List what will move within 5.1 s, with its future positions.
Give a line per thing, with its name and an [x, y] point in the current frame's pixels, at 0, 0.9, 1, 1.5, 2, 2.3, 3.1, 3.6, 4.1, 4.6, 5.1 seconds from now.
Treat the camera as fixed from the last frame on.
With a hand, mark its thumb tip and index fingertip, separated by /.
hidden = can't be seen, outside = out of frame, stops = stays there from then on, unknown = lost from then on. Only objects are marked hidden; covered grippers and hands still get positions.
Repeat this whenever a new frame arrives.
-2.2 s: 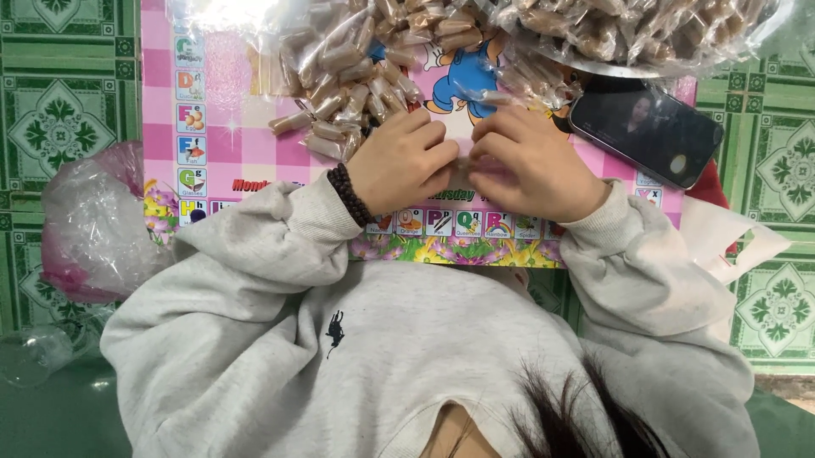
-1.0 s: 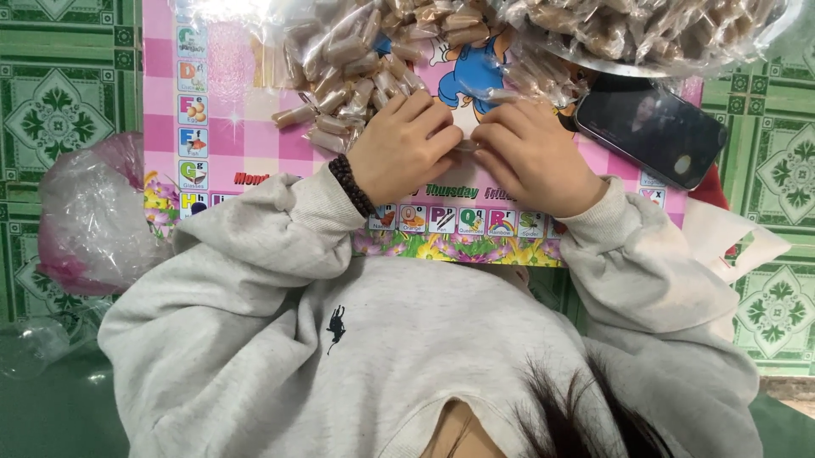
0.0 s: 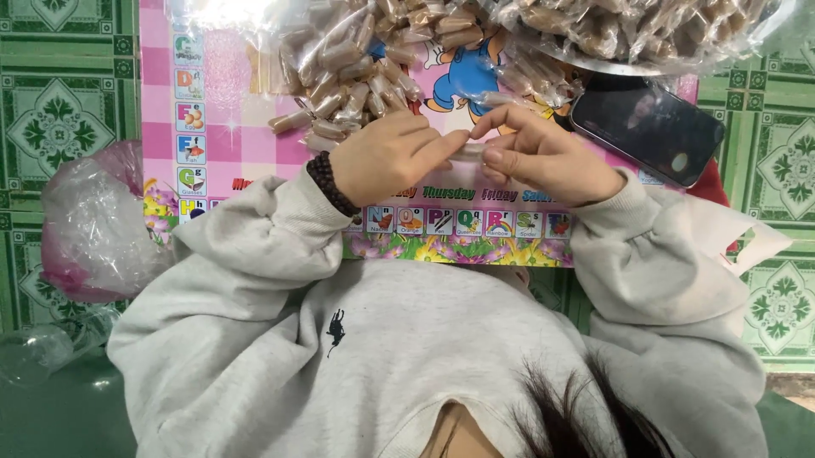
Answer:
brown candy in clear wrapper: [469, 153] [464, 150] [467, 149] [483, 160] [462, 141] [476, 150] [471, 150] [466, 143] [475, 143] [467, 144] [507, 86]
left hand: [451, 159]/[462, 135] [446, 148]/[466, 131] [446, 148]/[468, 129] [459, 164]/[484, 150] [446, 134]/[453, 140] [457, 161]/[474, 135] [453, 161]/[466, 137] [451, 138]/[438, 158] [457, 149]/[479, 128] [446, 131]/[444, 164] [343, 45]/[326, 25]
right hand: [489, 155]/[471, 137] [484, 158]/[470, 134] [483, 152]/[472, 132] [491, 146]/[489, 183] [474, 148]/[460, 122] [493, 126]/[500, 184] [491, 122]/[486, 165] [480, 147]/[467, 131] [497, 122]/[488, 174] [486, 152]/[464, 119] [517, 93]/[516, 71]

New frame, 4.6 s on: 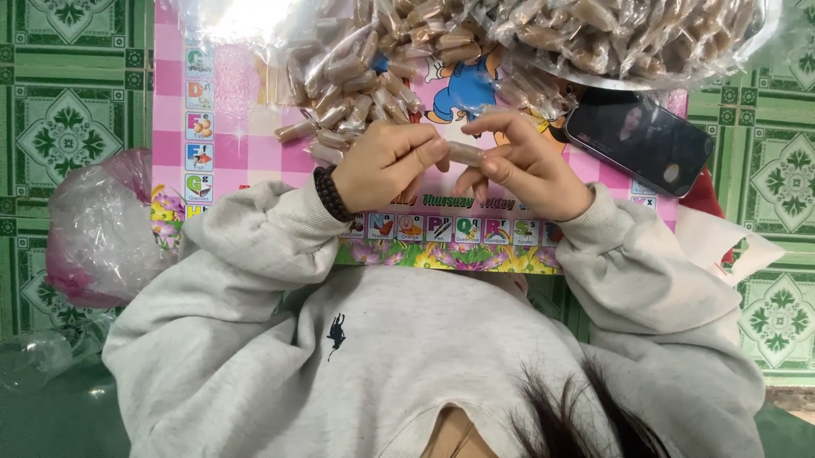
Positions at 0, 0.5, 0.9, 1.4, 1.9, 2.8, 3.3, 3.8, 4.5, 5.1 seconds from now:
brown candy in clear wrapper: [465, 154] [503, 100] [499, 98] [501, 99] [501, 99] hidden hidden hidden hidden hidden
brown cylindrical candy: hidden hidden hidden hidden [452, 156] [467, 135] [476, 118] [455, 142] [449, 152] [456, 155]
clear plastic wrapper sheet: hidden hidden hidden hidden hidden [394, 32] [444, 134] [454, 134] stops
left hand: [444, 141]/[443, 173] [346, 61]/[332, 43] [372, 70]/[377, 61] [409, 109]/[406, 94] [428, 130]/[431, 104] [388, 71]/[394, 58] [434, 154]/[433, 137] [439, 186]/[439, 144] [439, 156]/[433, 155] [449, 167]/[447, 153]
right hand: [482, 162]/[462, 131] [512, 107]/[511, 86] [507, 110]/[506, 100] [496, 123]/[489, 117] [467, 163]/[463, 151] [478, 142]/[472, 135] [484, 130]/[480, 119] [464, 151]/[465, 138] [460, 173]/[457, 152] [470, 156]/[462, 129]

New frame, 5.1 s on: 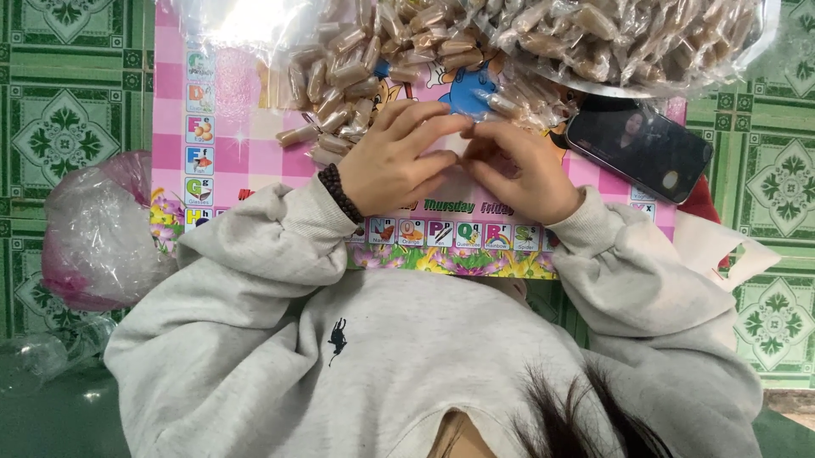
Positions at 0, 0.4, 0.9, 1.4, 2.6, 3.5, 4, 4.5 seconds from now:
clear plastic wrapper sheet: [457, 145] [458, 144] [454, 148] [458, 145] [460, 139] [460, 146] [463, 171] [462, 172]
left hand: [451, 173]/[449, 159] [449, 157]/[443, 156] [448, 165]/[442, 157] [445, 158]/[448, 148] [443, 142]/[443, 143] [454, 151]/[444, 142] [443, 164]/[457, 160] [442, 172]/[457, 157]
right hand: [472, 162]/[465, 136] [467, 152]/[466, 126] [459, 170]/[458, 158] [465, 159]/[464, 146] [467, 150]/[465, 135] [468, 152]/[464, 140] [483, 182]/[465, 158] [482, 183]/[470, 157]

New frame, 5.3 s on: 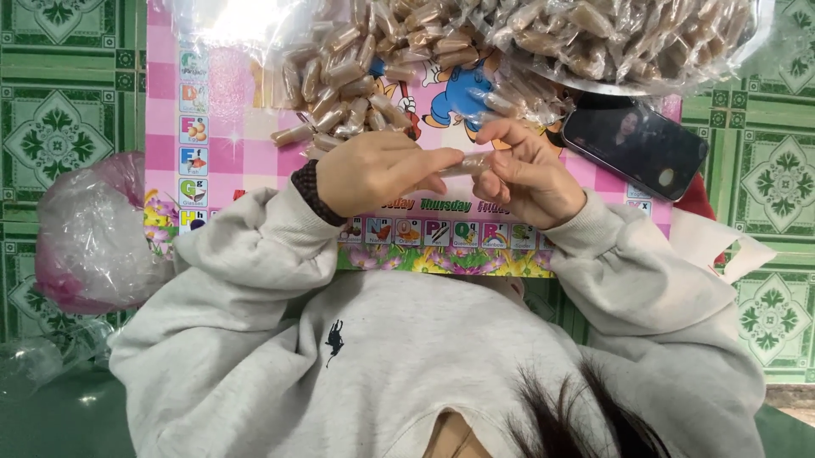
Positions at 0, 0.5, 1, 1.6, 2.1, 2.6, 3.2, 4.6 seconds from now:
brown cylindrical candy: [467, 165] [470, 144] [470, 148] [485, 142] hidden hidden [454, 141] [444, 167]
clear plastic wrapper sheet: [466, 165] [462, 142] [464, 144] [460, 140] [448, 145] stops
left hand: [445, 186]/[463, 158] [441, 154]/[445, 121] [436, 138]/[451, 113] [439, 152]/[438, 100] [430, 135]/[443, 111] [420, 122]/[431, 114] [450, 175]/[446, 145] [424, 157]/[451, 115]
right hand: [495, 159]/[479, 135] [500, 147]/[476, 123] [477, 148]/[470, 140] [485, 138]/[484, 103] [472, 155]/[453, 142] [490, 154]/[466, 159] [467, 182]/[463, 157] [464, 159]/[463, 158]

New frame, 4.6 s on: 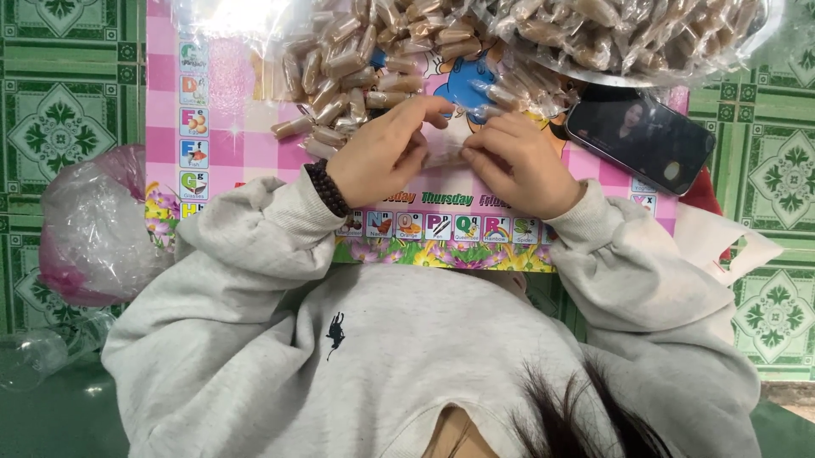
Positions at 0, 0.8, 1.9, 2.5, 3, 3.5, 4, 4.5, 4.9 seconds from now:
left hand: [424, 150]/[451, 107] [421, 153]/[449, 123] [432, 180]/[432, 161] [431, 181]/[431, 159] [433, 174]/[429, 156] [432, 172]/[425, 155] [434, 174]/[431, 155] [431, 168]/[429, 155] [436, 159]/[428, 151]
right hand: [465, 152]/[463, 151] [471, 144]/[464, 122] [463, 164]/[455, 117] [466, 152]/[452, 129] [473, 148]/[458, 126] [457, 172]/[451, 132] [457, 172]/[451, 129] [447, 174]/[447, 159] [455, 161]/[451, 153]

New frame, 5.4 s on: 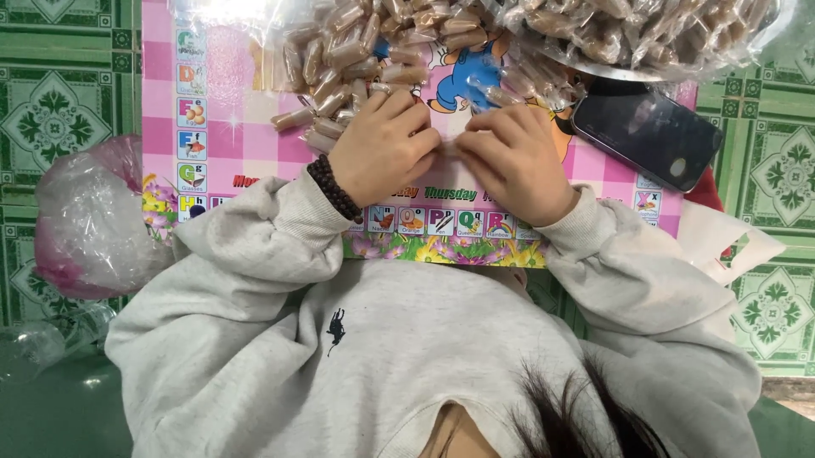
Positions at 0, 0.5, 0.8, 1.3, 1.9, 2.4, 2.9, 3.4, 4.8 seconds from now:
brown cylindrical candy: [447, 149] [450, 138] [451, 134] [452, 133] [458, 137] [456, 143] [463, 134] [466, 137] [460, 148]
clear plastic wrapper sheet: [448, 139] [451, 132] [451, 129] [452, 130] [458, 134] [456, 139] [463, 129] [465, 132] [461, 140]
left hand: [437, 147]/[427, 142] [436, 132]/[446, 116] [438, 131]/[429, 134] [440, 126]/[431, 128] [444, 131]/[435, 131] [441, 140]/[433, 135] [451, 125]/[448, 121] [459, 130]/[452, 134] [444, 160]/[444, 148]
right hand: [457, 151]/[457, 141] [462, 142]/[463, 134] [461, 136]/[455, 126] [459, 135]/[465, 125] [461, 143]/[467, 131] [463, 162]/[466, 129] [482, 135]/[480, 127] [468, 150]/[475, 125] [468, 156]/[466, 145]

